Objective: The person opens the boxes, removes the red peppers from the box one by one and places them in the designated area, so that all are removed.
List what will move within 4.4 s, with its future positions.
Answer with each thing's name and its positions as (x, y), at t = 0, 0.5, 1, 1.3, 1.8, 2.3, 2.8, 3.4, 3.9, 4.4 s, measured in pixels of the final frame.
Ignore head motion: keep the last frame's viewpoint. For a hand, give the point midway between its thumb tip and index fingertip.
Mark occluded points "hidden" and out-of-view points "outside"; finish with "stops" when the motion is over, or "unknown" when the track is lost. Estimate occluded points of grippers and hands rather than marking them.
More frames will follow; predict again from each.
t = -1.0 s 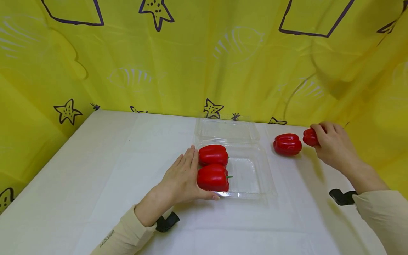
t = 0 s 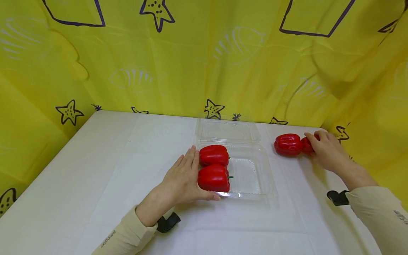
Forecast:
right hand: (311, 145) (312, 145) (315, 139) (314, 134) (299, 131) (277, 135) (251, 147) (220, 166) (213, 177) (213, 179)

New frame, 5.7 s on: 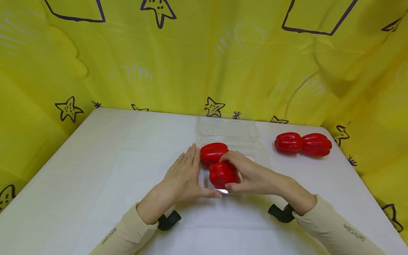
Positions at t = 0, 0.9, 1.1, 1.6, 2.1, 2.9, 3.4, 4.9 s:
red bell pepper: (224, 175) (231, 174) (234, 171) (239, 167) (240, 168) (242, 170) (247, 163) (281, 151)
right hand: (225, 177) (238, 172) (242, 168) (239, 160) (237, 163) (239, 170) (243, 165) (278, 152)

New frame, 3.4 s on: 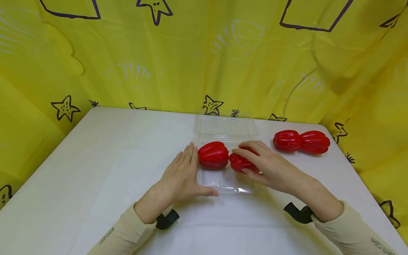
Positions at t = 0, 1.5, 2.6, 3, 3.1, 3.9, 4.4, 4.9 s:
red bell pepper: (245, 161) (279, 149) (289, 159) stops
right hand: (242, 164) (276, 150) (286, 160) (287, 162) (287, 162) (283, 156) (268, 153) (251, 152)

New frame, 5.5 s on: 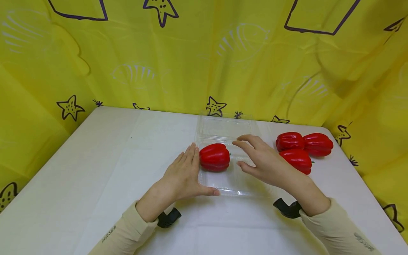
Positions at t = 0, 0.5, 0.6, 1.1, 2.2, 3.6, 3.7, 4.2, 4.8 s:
red bell pepper: (215, 157) (215, 157) (215, 157) (215, 158) (218, 162) (238, 155) (240, 156) (251, 151) (264, 147)
right hand: (238, 154) (226, 159) (224, 159) (217, 159) (217, 162) (239, 158) (240, 157) (252, 153) (264, 149)

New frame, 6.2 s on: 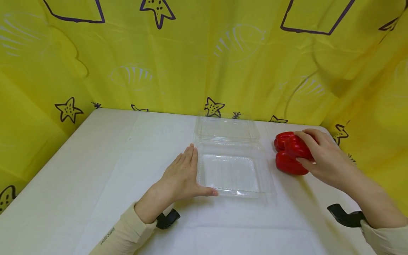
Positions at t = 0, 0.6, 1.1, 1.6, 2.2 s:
red bell pepper: (299, 147) (313, 148) (323, 150) (325, 154) (321, 157)
right hand: (301, 149) (316, 151) (326, 153) (328, 155) (323, 158)

